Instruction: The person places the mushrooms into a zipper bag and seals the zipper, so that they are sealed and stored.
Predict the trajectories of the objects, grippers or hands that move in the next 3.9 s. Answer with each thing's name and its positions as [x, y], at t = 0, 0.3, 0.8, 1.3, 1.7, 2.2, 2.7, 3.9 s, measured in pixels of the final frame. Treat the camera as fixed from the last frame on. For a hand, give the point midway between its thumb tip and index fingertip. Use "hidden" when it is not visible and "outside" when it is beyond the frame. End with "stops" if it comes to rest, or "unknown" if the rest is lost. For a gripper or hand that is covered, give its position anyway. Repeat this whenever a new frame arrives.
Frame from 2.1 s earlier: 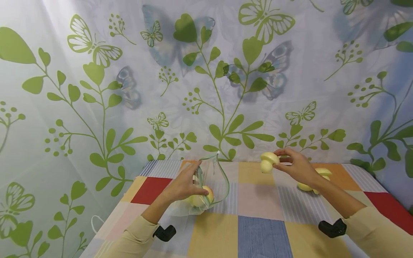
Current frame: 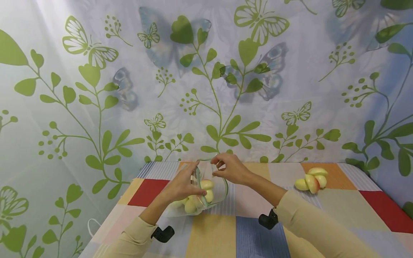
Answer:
right hand: [215, 170] [216, 170] [218, 172] [227, 170] [243, 168] [261, 165] [279, 167] [322, 168]

